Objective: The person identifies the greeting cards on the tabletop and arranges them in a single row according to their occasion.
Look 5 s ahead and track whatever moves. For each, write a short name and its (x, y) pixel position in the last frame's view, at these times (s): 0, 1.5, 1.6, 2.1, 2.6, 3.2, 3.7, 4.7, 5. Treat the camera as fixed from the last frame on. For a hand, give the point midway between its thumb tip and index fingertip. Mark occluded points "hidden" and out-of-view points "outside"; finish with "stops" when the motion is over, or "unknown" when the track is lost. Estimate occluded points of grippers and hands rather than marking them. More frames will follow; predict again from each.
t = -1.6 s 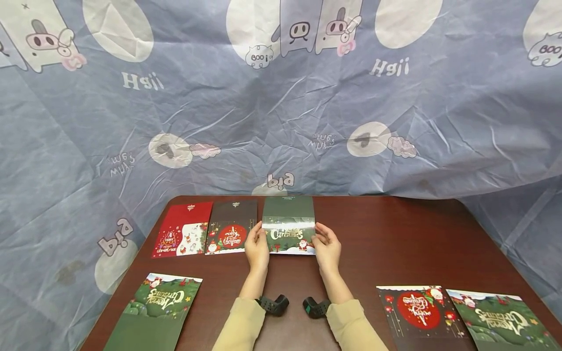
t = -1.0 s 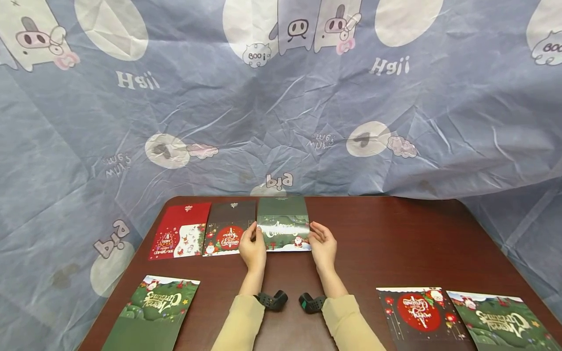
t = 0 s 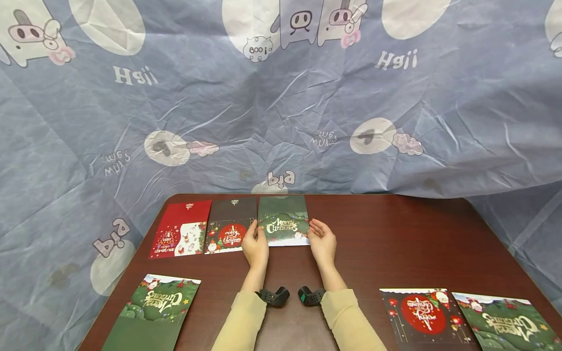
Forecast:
left hand: (264, 224) (268, 242) (269, 246) (263, 264) (241, 281) (196, 278) (150, 283) (121, 299) (129, 301)
right hand: (317, 225) (323, 232) (322, 233) (321, 239) (311, 243) (296, 252) (281, 261) (252, 286) (250, 288)

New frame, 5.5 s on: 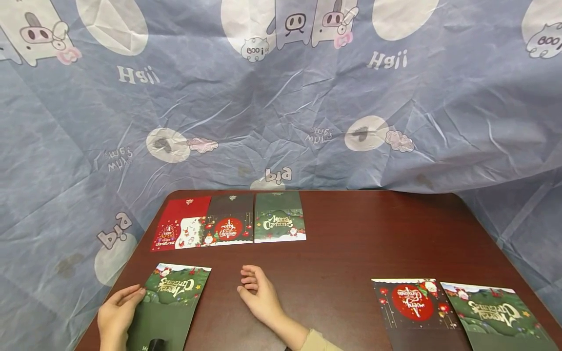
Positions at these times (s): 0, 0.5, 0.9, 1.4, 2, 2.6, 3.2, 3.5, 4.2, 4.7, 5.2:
green Christmas card: (166, 304) (187, 297) (208, 290) (219, 281) (235, 271) (251, 260) (270, 247) (280, 241) (304, 233) (320, 228) (327, 226)
left hand: (150, 288) (167, 277) (185, 273) (193, 271) (209, 268) (227, 259) (247, 247) (258, 241) (284, 235) (299, 228) (308, 224)
right hand: (246, 279) (244, 282) (245, 280) (252, 275) (268, 261) (282, 250) (303, 239) (315, 235) (340, 228) (354, 227) (363, 226)

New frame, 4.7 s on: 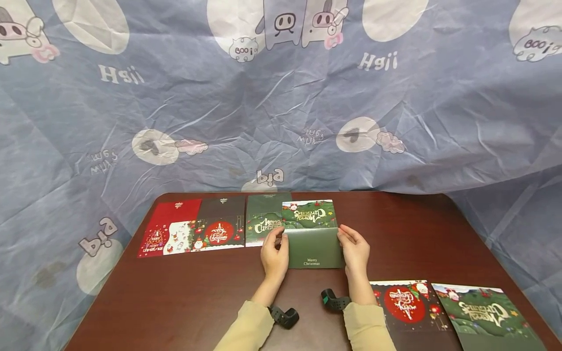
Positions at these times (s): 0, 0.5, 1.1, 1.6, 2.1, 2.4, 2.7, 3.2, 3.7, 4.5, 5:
green Christmas card: (312, 231) (319, 229) (322, 228) (322, 226) (321, 223) (321, 221) (320, 220) stops
left hand: (291, 232) (300, 227) (302, 226) (305, 225) (306, 223) (310, 223) (310, 225) (309, 228) (310, 228) (313, 229) (335, 246)
right hand: (347, 229) (355, 228) (357, 226) (357, 226) (356, 224) (356, 223) (355, 224) (359, 228) (358, 223) stops

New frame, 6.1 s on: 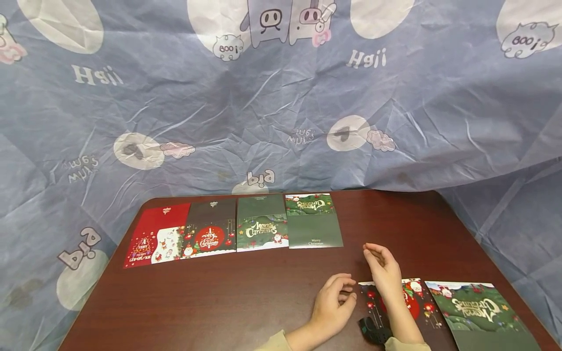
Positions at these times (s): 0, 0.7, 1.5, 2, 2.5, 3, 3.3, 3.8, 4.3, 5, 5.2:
dark Christmas card with red bauble: (416, 321) (416, 321) (416, 321) (416, 321) (410, 327) (410, 327) (410, 328) (408, 329) (405, 331) (403, 332) (399, 332)
left hand: (361, 290) (376, 311) (383, 328) (392, 342) (390, 335) stops
right hand: (373, 247) (407, 262) (457, 287) (462, 304) (442, 303) (442, 302) (440, 302) (440, 302) (439, 300) (437, 302) (434, 301)

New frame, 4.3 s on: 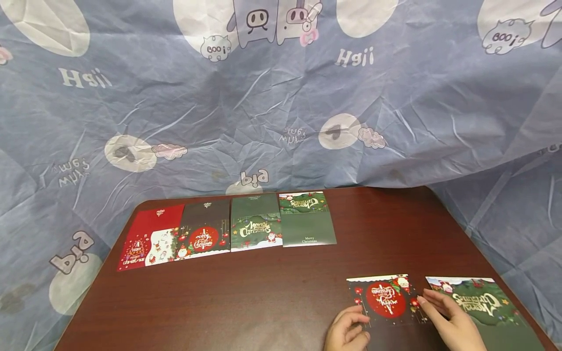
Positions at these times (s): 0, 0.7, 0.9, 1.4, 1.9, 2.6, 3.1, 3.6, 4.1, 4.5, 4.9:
dark Christmas card with red bauble: (393, 324) (392, 325) (388, 325) (388, 325) (387, 325) (389, 325) (390, 320) (393, 315) (383, 300) (376, 286) (374, 277)
left hand: (377, 329) (380, 331) (378, 329) (377, 329) (374, 327) (371, 323) (367, 319) (368, 324) (358, 300) (351, 286) (348, 278)
right hand: (429, 293) (428, 296) (425, 295) (424, 296) (424, 294) (425, 294) (427, 297) (432, 292) (423, 290) (412, 287) (412, 276)

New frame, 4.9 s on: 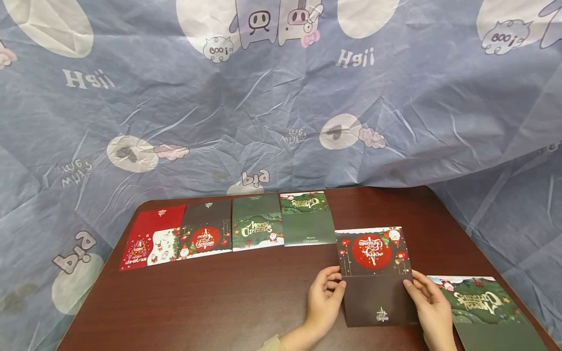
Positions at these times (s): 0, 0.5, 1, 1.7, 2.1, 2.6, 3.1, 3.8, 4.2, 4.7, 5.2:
dark Christmas card with red bauble: (376, 276) (373, 263) (371, 250) (371, 235) (369, 229) (367, 225) (365, 220) (362, 216) stops
left hand: (349, 277) (348, 266) (347, 255) (348, 242) (348, 236) (349, 232) (351, 233) (354, 235) stops
right hand: (413, 275) (411, 264) (409, 251) (411, 237) (408, 231) (406, 227) (402, 222) (400, 223) (396, 221) (395, 220) (399, 224)

